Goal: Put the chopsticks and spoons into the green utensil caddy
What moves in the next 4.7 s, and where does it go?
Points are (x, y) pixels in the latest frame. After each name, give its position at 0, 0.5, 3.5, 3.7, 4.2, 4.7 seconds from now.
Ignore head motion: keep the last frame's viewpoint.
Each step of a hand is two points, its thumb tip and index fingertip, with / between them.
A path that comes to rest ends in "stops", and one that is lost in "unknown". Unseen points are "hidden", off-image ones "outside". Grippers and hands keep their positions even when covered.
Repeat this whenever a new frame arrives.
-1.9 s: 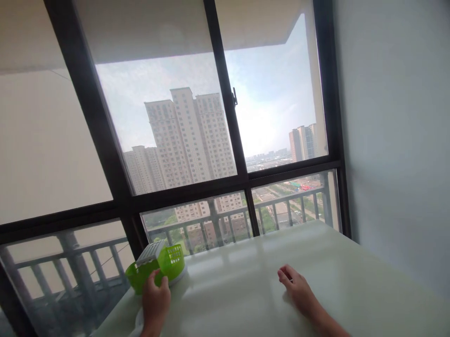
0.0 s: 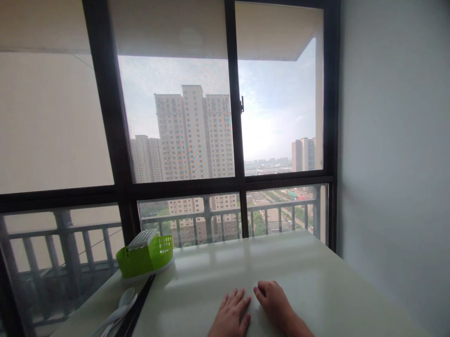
green utensil caddy: (146, 256) (146, 256) (209, 249) (227, 253) (243, 262) (258, 258)
left hand: (248, 318)/(251, 298) (247, 318)/(251, 297) (221, 264)/(229, 252) (239, 274)/(247, 256) (215, 291)/(213, 268) (239, 286)/(235, 262)
right hand: (256, 288)/(261, 299) (256, 288)/(261, 299) (258, 280)/(259, 287) (264, 271)/(263, 264) (268, 263)/(268, 255) (284, 257)/(282, 253)

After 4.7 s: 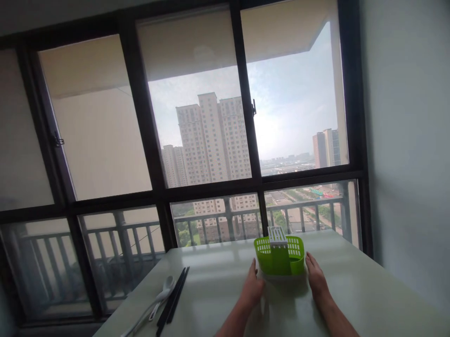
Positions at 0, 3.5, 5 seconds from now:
green utensil caddy: (279, 256) (191, 252) (191, 252)
pair of black chopsticks: hidden (286, 307) (282, 319)
pair of black chopsticks: hidden (288, 309) (285, 321)
pair of black chopsticks: hidden (289, 310) (287, 322)
bunch of white spoons: (157, 301) (276, 297) (266, 304)
left hand: (262, 282)/(257, 259) (278, 313)/(277, 312) (265, 329)/(267, 311)
right hand: (307, 256)/(305, 253) (289, 311)/(287, 306) (284, 333)/(275, 326)

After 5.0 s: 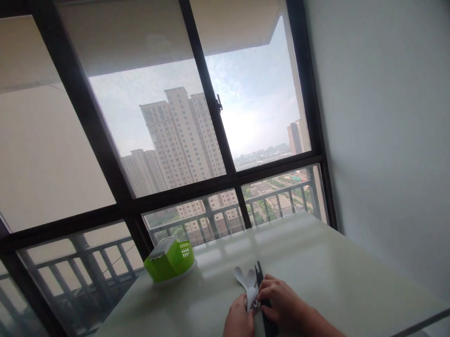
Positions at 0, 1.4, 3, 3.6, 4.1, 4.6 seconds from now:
green utensil caddy: (169, 261) (169, 261) (254, 229) stops
pair of black chopsticks: (264, 300) (263, 291) (263, 291) (268, 293) hidden hidden
bunch of white spoons: (250, 291) (242, 305) (243, 294) stops
left hand: (250, 313)/(252, 297) (223, 303)/(224, 298) (268, 243)/(269, 236) (225, 272)/(226, 275) (225, 272)/(227, 276) (227, 272)/(229, 279)
right hand: (266, 311)/(257, 308) (262, 325)/(247, 325) (270, 286)/(268, 287) (270, 296)/(272, 292) unknown

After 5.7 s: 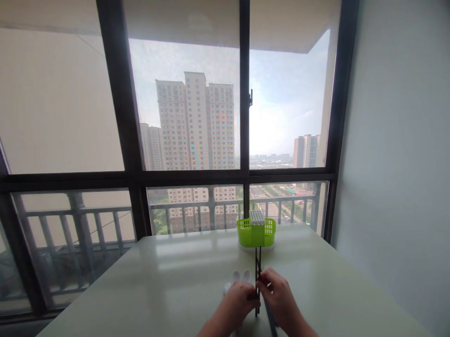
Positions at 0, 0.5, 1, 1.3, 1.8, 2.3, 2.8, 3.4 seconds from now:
pair of black chopsticks: (258, 280) (258, 283) (258, 279) (262, 241) (257, 202) (265, 196) (268, 194) (241, 218)
left hand: (256, 306)/(257, 308) (256, 307)/(257, 310) (257, 303)/(258, 305) (236, 267)/(237, 261) (220, 260)/(221, 260) (221, 261)/(223, 261) stops
right hand: (259, 284)/(259, 288) (258, 279)/(258, 283) (256, 269)/(259, 274) (261, 234)/(263, 237) (258, 194)/(261, 196) (268, 189)/(270, 191) (270, 189)/(271, 191) (239, 220)/(242, 217)

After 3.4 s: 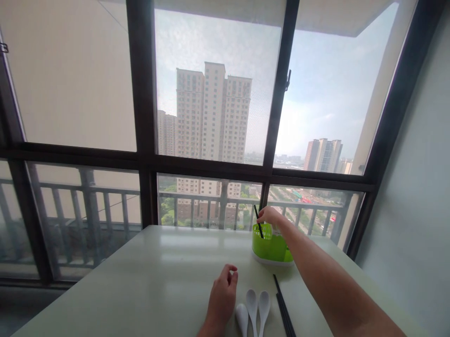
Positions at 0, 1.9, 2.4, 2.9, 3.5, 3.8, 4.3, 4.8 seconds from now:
pair of black chopsticks: (283, 306) (283, 306) (283, 306) (283, 306) (286, 315) (286, 314) (286, 315) (287, 299)
left hand: (236, 273)/(238, 273) (237, 274)/(240, 276) (237, 274)/(240, 275) (237, 273)/(239, 274) (236, 271)/(236, 273) (235, 271)/(237, 273) (236, 272)/(238, 273) (245, 278)/(246, 283)

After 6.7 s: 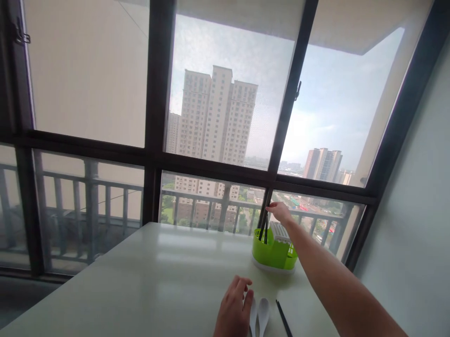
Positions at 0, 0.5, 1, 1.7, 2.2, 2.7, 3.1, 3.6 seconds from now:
pair of black chopsticks: (285, 320) (285, 320) (285, 320) (285, 320) (285, 320) (301, 336) (302, 307) (281, 296)
left hand: (251, 291)/(254, 288) (254, 296)/(257, 295) (254, 295)/(257, 295) (253, 294)/(257, 294) (251, 290)/(255, 292) (246, 283)/(247, 287) (254, 291)/(254, 298) (271, 315)/(276, 313)

